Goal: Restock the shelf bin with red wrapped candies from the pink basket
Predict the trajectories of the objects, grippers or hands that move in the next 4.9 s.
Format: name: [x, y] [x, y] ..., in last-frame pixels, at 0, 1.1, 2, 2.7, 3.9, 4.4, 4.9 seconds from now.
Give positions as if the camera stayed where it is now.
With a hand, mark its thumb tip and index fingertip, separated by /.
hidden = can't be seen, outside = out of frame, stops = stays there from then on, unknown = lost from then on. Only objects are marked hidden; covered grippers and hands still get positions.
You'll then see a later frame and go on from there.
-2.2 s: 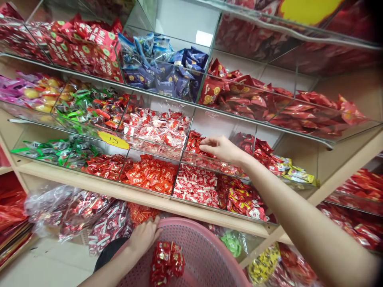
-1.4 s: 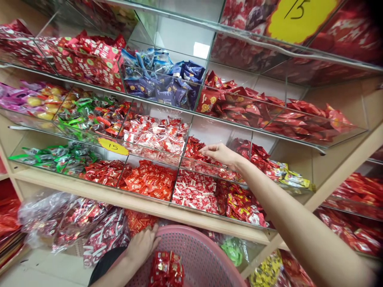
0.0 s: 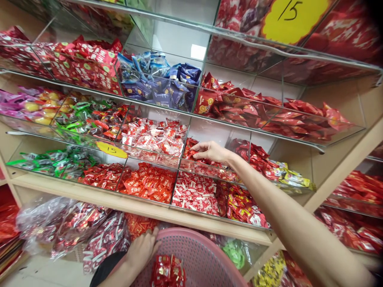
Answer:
pink plastic basket: [184, 272] [184, 274] [181, 283] outside outside outside [180, 285]
red wrapped candy: hidden [198, 150] [215, 148] outside outside outside hidden
right hand: [194, 157]/[190, 153] [197, 160]/[196, 154] [217, 150]/[217, 147] outside outside outside [180, 232]/[177, 223]

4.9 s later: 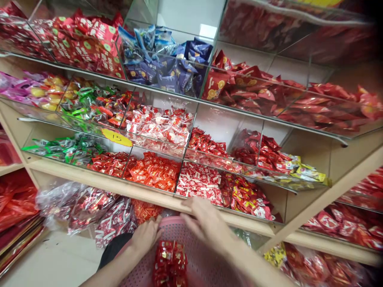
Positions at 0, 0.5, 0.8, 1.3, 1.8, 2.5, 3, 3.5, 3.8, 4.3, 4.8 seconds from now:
pink plastic basket: [183, 265] [185, 256] [184, 252] [184, 253] [185, 254] [185, 256] [182, 271] outside outside stops
red wrapped candy: hidden hidden hidden hidden hidden [206, 144] [216, 139] [184, 250] [177, 271] [175, 269] [165, 283]
right hand: [184, 219]/[180, 210] [208, 150]/[207, 155] [207, 150]/[205, 156] [205, 140]/[205, 146] [203, 152]/[203, 149] [203, 150]/[204, 150] [213, 142]/[213, 140] [179, 257]/[179, 254] [176, 278]/[173, 273] [174, 276]/[170, 272] outside/[157, 286]

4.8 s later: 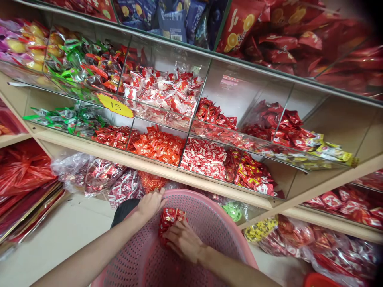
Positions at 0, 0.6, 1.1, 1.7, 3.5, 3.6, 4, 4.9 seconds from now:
pink plastic basket: [175, 251] [175, 250] [177, 246] [184, 225] [193, 217] stops
red wrapped candy: hidden hidden hidden hidden [217, 178] [219, 177] [223, 182] [206, 214]
right hand: [167, 244]/[162, 238] [166, 253]/[161, 236] [165, 253]/[163, 236] [216, 126]/[207, 117] [222, 171]/[220, 174] [222, 171]/[220, 173] [227, 169]/[218, 173] [201, 221]/[194, 208]

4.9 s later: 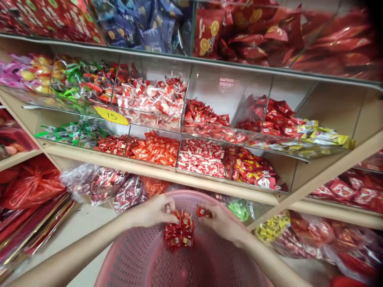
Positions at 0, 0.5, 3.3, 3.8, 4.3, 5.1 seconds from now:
pink plastic basket: [183, 251] [183, 251] [172, 257] outside [177, 275] [188, 251]
red wrapped candy: [175, 215] [181, 241] hidden hidden hidden hidden
left hand: [179, 221]/[175, 217] [175, 251]/[178, 242] [174, 194]/[166, 195] [172, 208]/[161, 208] [175, 201]/[165, 201] [182, 193]/[172, 193]

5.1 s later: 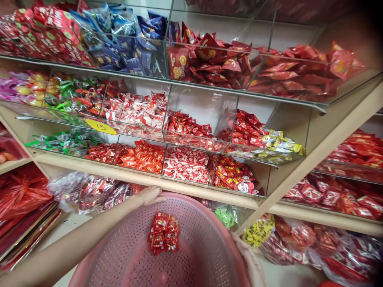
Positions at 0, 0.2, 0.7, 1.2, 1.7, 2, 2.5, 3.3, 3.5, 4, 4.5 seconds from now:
pink plastic basket: [163, 254] [163, 256] [159, 256] [163, 232] [168, 220] [168, 218] [168, 221] [169, 223] [169, 225] [170, 228] [169, 236]
handful of red wrapped candies: hidden hidden hidden hidden hidden hidden hidden hidden hidden [172, 120] [187, 112]
left hand: [168, 199]/[159, 199] [166, 199]/[158, 199] [163, 194]/[155, 194] [152, 198]/[154, 193] [154, 198]/[157, 192] stops
right hand: [239, 244]/[232, 237] [239, 246]/[232, 238] [239, 244]/[231, 238] [236, 174]/[233, 168] [170, 128]/[179, 127] [176, 125]/[182, 126] [168, 123]/[176, 123] [167, 127]/[174, 126] [167, 129]/[173, 127] [165, 130]/[171, 124] [177, 117]/[183, 118]

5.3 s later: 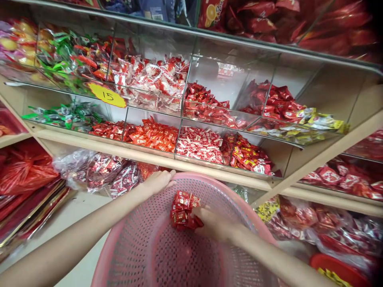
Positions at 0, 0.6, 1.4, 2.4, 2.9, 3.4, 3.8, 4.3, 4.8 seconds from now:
pink plastic basket: [187, 243] [182, 256] [181, 261] [181, 259] stops
handful of red wrapped candies: [194, 220] [192, 239] [177, 251] [180, 247] [178, 247] [179, 251] [177, 252] [177, 245] [185, 245]
left hand: [176, 183]/[173, 177] [174, 190]/[171, 186] stops
right hand: [199, 229]/[194, 228] [199, 244]/[192, 240] [184, 250]/[177, 247] [189, 251]/[187, 240] [188, 250]/[186, 243] [190, 248]/[186, 241] [185, 256]/[182, 251] [180, 247]/[176, 240] [202, 259]/[204, 243]

